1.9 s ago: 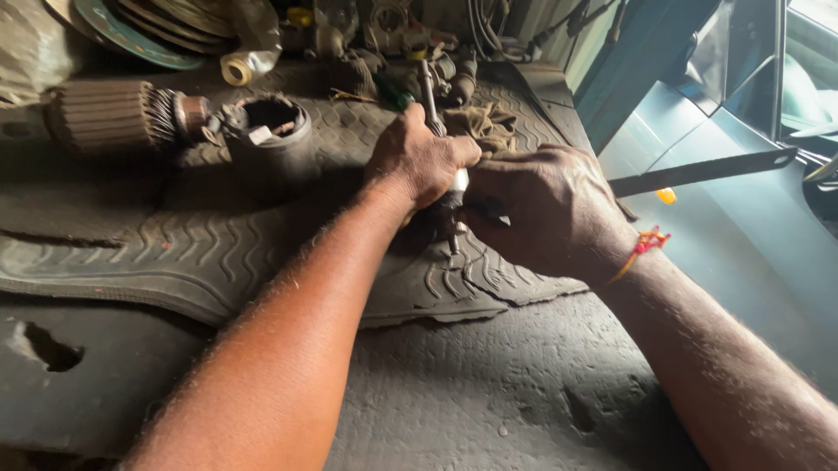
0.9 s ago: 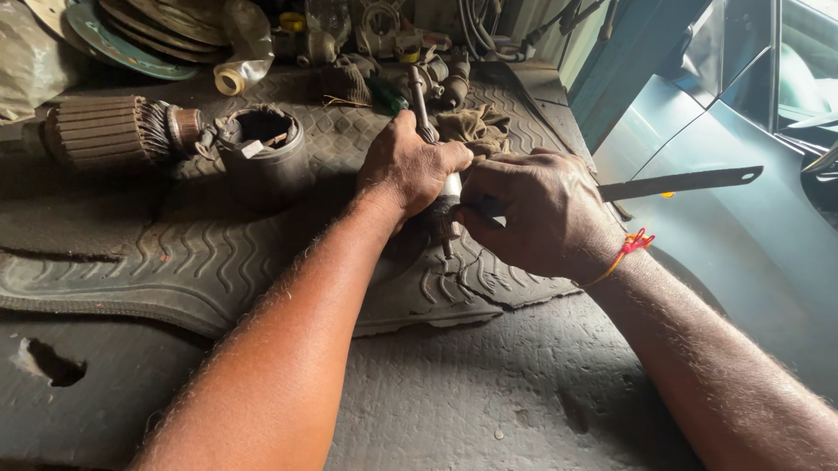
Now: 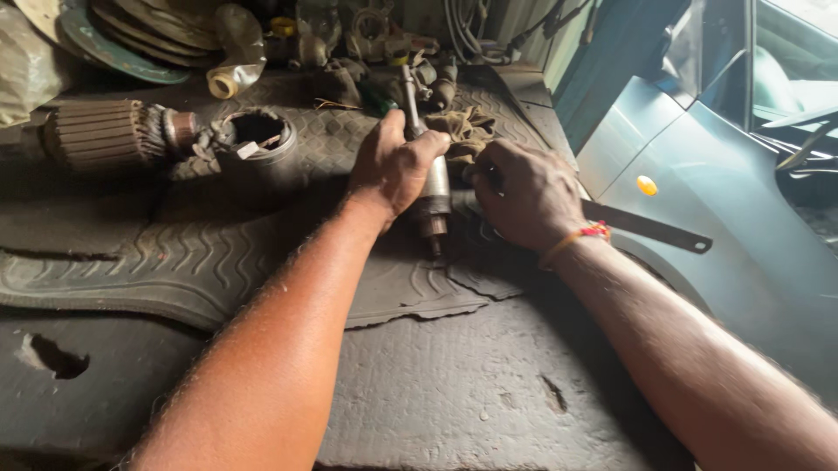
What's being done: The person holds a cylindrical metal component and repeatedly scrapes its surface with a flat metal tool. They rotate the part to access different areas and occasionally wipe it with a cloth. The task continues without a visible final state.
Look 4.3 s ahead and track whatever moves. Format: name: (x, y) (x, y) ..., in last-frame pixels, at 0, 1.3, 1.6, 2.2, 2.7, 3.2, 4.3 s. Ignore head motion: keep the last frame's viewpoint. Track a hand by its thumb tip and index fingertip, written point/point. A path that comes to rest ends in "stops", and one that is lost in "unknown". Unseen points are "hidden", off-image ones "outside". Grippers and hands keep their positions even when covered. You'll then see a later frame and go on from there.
flat hacksaw blade: (600, 213) (612, 223) (613, 223) (585, 206) (583, 194) stops
left hand: (444, 138)/(424, 137) (444, 143)/(423, 139) (447, 146)/(427, 142) (458, 147)/(435, 139) stops
right hand: (472, 174)/(484, 163) (476, 161)/(481, 143) (484, 164)/(482, 148) (468, 222)/(474, 212) (455, 220)/(459, 211) stops

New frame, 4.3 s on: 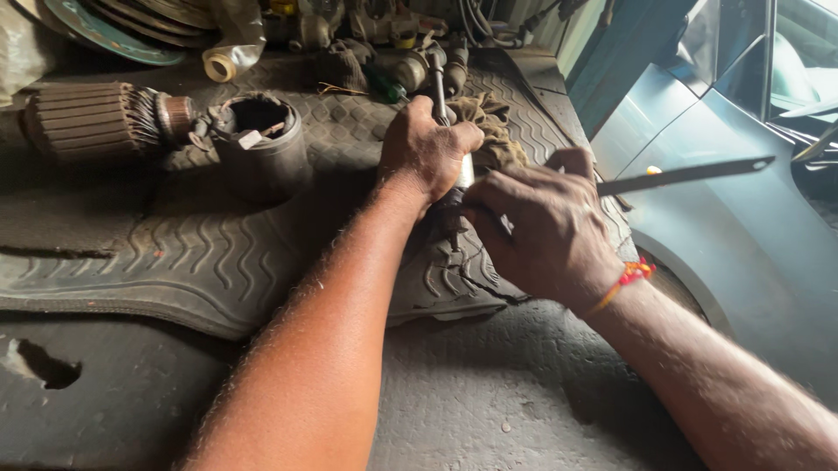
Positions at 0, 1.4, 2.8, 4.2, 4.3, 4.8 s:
flat hacksaw blade: (621, 186) (627, 199) (633, 198) stops
left hand: (474, 138)/(452, 131) (478, 137)/(454, 127) (484, 129)/(467, 126) (497, 131)/(468, 128) stops
right hand: (469, 215)/(476, 210) (470, 223)/(476, 214) (477, 216)/(487, 216) (492, 205)/(501, 207) (488, 211)/(500, 211) (481, 218)/(493, 218)

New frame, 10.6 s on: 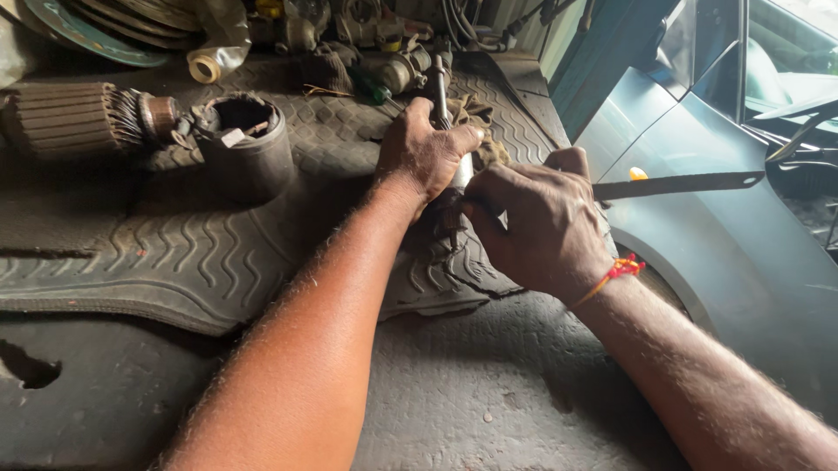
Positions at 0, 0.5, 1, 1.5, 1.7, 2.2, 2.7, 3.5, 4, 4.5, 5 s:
flat hacksaw blade: (613, 190) (613, 193) (614, 196) (611, 195) (610, 196) (596, 202) (593, 202) (593, 203) (607, 198) (597, 197) (600, 197)
left hand: (477, 135)/(452, 128) (479, 137)/(451, 130) (480, 137)/(450, 131) (480, 136)/(450, 130) (479, 136)/(452, 129) (474, 132)/(447, 114) (461, 138)/(445, 133) stops

